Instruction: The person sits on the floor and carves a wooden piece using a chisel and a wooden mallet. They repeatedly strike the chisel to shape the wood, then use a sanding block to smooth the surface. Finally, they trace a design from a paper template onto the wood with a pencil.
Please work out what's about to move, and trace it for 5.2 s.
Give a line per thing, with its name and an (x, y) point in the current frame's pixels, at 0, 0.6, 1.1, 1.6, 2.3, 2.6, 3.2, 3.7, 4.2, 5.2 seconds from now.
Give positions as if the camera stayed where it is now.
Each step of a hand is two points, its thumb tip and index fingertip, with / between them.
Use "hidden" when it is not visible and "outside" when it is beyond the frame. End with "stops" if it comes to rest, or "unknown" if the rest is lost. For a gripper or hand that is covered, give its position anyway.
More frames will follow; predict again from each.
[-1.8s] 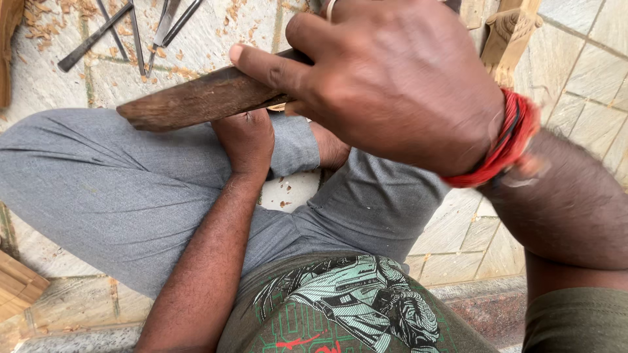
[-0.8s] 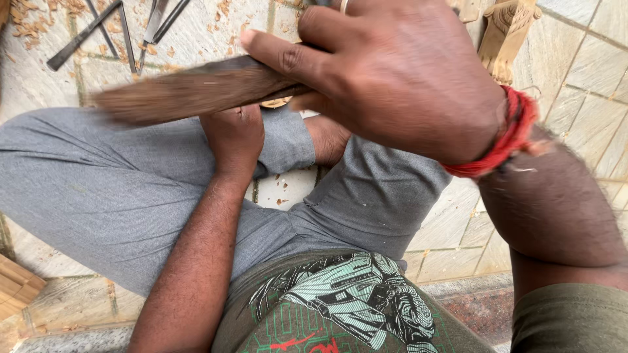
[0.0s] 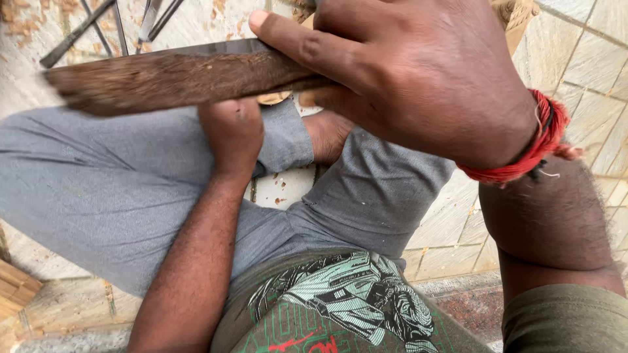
dark wooden mallet stick: (231, 71) (229, 59) (313, 92) (470, 174) (437, 168) (440, 171) (444, 170) (446, 173) (444, 169) (217, 159)
flat steel chisel: hidden hidden (279, 57) (199, 37) (250, 31) (261, 34) (261, 26) (156, 39) (204, 86) (230, 94)
carved wooden paw leg: (275, 97) (275, 97) (275, 97) (275, 97) (330, 62) (329, 63) (319, 49) (298, 54) stops
left hand: (243, 97)/(247, 95) (249, 77)/(242, 75) (278, 86)/(269, 64) (230, 43)/(224, 33) (285, 89)/(240, 44) (292, 95)/(242, 45) (260, 71)/(245, 24) (161, 33)/(188, 44) (215, 70)/(208, 60) (237, 80)/(243, 72)
right hand: (321, 97)/(285, 29) (316, 73)/(276, 18) (377, 184)/(388, 122) (446, 188)/(452, 182) (413, 182)/(439, 184) (412, 187)/(443, 185) (405, 190)/(442, 189) (404, 191)/(442, 191) (424, 183)/(433, 184) (289, 198)/(244, 178)

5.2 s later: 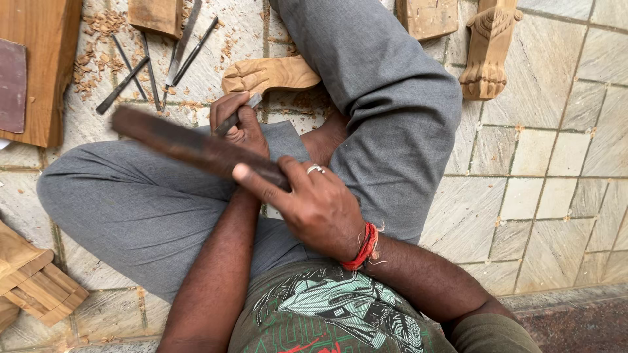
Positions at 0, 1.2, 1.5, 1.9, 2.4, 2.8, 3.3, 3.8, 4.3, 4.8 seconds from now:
dark wooden mallet stick: (216, 157) (204, 167) (222, 153) (223, 152) (223, 141) (218, 155) (202, 170) (211, 157) (452, 133) (436, 192)
flat steel chisel: (237, 115) (234, 115) (239, 116) (240, 117) (242, 113) (232, 115) (226, 112) (234, 111) (166, 111) (188, 93)
left hand: (242, 103)/(245, 95) (241, 105)/(246, 97) (243, 104)/(248, 96) (244, 104)/(253, 97) (248, 103)/(253, 94) (233, 102)/(238, 94) (233, 99)/(237, 90) (245, 102)/(251, 91) (162, 96)/(158, 81) (235, 82)/(208, 62)
right hand: (281, 191)/(236, 169) (270, 194)/(226, 171) (272, 192)/(228, 167) (281, 193)/(238, 170) (282, 186)/(244, 162) (280, 192)/(246, 168) (276, 201)/(238, 181) (272, 190)/(231, 164) (431, 192)/(451, 145) (415, 216)/(451, 197)

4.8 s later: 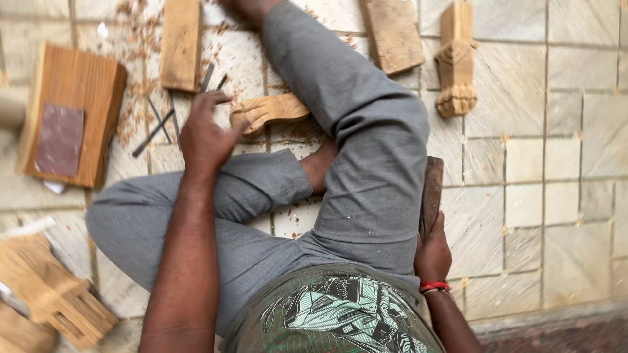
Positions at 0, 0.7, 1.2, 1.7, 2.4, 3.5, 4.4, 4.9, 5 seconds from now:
dark wooden mallet stick: (431, 204) (466, 200) (464, 192) (462, 185) (462, 189) (452, 189) (467, 203) (476, 212) (476, 212)
flat steel chisel: (211, 133) (230, 119) (247, 108) (266, 96) (203, 34) (216, 42) (213, 60) (211, 70) (232, 116)
carved wooden paw leg: (277, 108) (287, 87) (290, 80) (290, 80) (225, 20) (244, 28) (252, 51) (288, 39) (288, 39)
left hand: (245, 120)/(225, 107) (255, 126)/(227, 107) (221, 110)/(223, 116) (278, 119)/(258, 74) (248, 47)/(208, 38) (253, 53)/(215, 42) (257, 68)/(217, 64) (231, 78)/(224, 92) (252, 119)/(244, 121)
right hand: (416, 229)/(445, 207) (414, 220)/(438, 204) (420, 229)/(435, 211) (418, 228)/(433, 211) (416, 219)/(428, 203) (411, 220)/(425, 201) (408, 221)/(414, 203) (427, 124)/(477, 118) (427, 104)/(474, 98)

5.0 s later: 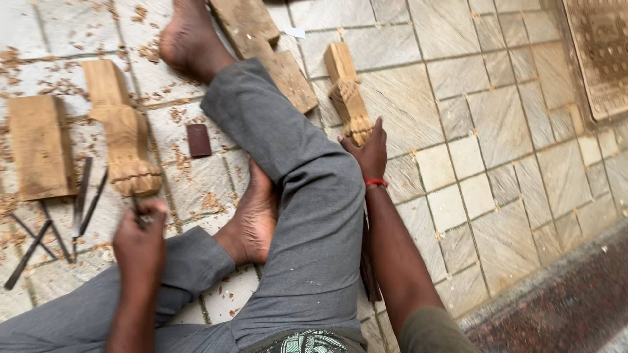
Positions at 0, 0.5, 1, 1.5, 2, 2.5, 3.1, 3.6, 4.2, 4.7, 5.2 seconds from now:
dark wooden mallet stick: (369, 263) (369, 263) (369, 263) (369, 263) (369, 263) (369, 263) hidden hidden (368, 205) (199, 225) (87, 246)
flat steel chisel: (138, 210) (152, 259) (201, 240) (193, 215) (187, 193) (181, 172) hidden hidden (180, 161) (188, 165) (190, 166)
carved wooden paw leg with leaf ornament: (348, 94) (278, 156) (219, 227) (217, 177) (221, 195) (225, 202) (217, 201) (202, 221) stops
left hand: (162, 206)/(156, 210) (174, 247)/(163, 241) (222, 247)/(187, 203) (224, 192)/(187, 188) (178, 182)/(193, 195) (195, 178)/(192, 195) (229, 217)/(208, 208) (187, 210)/(175, 216) (194, 172)/(186, 162) stops
right hand: (342, 135)/(382, 118) (323, 188)/(333, 139) (243, 219)/(217, 162) (223, 165)/(218, 130) (239, 176)/(232, 143) (403, 222)/(408, 211) (374, 253)/(402, 226) (390, 260)/(401, 243) (405, 222)/(411, 208) (327, 227)/(332, 175) (271, 192)/(268, 132)

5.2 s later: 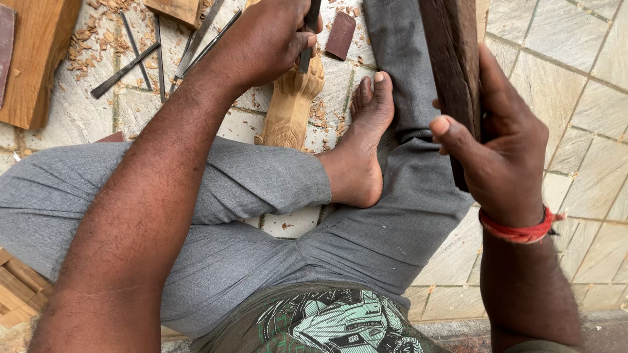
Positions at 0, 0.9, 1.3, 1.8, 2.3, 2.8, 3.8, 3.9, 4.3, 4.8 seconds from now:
dark wooden mallet stick: (454, 69) (399, 19) (420, 5) (400, 31) (399, 34) (371, 36) (353, 49) (350, 46) (350, 49) (453, 55)
flat steel chisel: (311, 29) (308, 38) (314, 33) (317, 31) (324, 38) (322, 39) (320, 59) (319, 60) (322, 64) (278, 23)
left hand: (315, 37)/(309, 18) (311, 44)/(308, 27) (314, 51)/(309, 19) (315, 52)/(310, 20) (316, 61)/(312, 34) (312, 64)/(306, 41) (306, 70)/(307, 52) (306, 69)/(307, 51) (307, 75)/(308, 58) (290, 27)/(282, 12)
right hand: (433, 120)/(480, 47) (428, 87)/(445, 6) (420, 93)/(456, 23) (408, 110)/(443, 33) (407, 107)/(459, 42) (391, 124)/(436, 65) (387, 146)/(417, 90) (384, 144)/(420, 87) (383, 146)/(416, 95) (417, 146)/(462, 97)

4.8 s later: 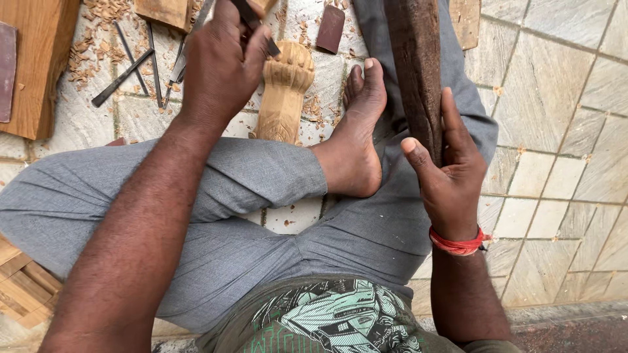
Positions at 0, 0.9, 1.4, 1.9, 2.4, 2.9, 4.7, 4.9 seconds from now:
dark wooden mallet stick: (417, 64) (390, 41) (371, 45) (355, 54) (367, 60) (408, 61) (377, 32) (361, 40)
flat steel chisel: (254, 24) (279, 34) (295, 34) (296, 36) (295, 46) (265, 27) hidden (291, 36)
left hand: (267, 26)/(257, 12) (287, 45)/(277, 11) (292, 51)/(286, 8) (291, 60)/(287, 19) (284, 60)/(285, 45) (268, 40)/(266, 21) unknown
right hand: (405, 142)/(447, 89) (393, 91)/(418, 16) (389, 105)/(425, 35) (374, 115)/(412, 52) (368, 123)/(415, 65) (395, 136)/(431, 88) (378, 91)/(405, 23) (381, 105)/(403, 35)

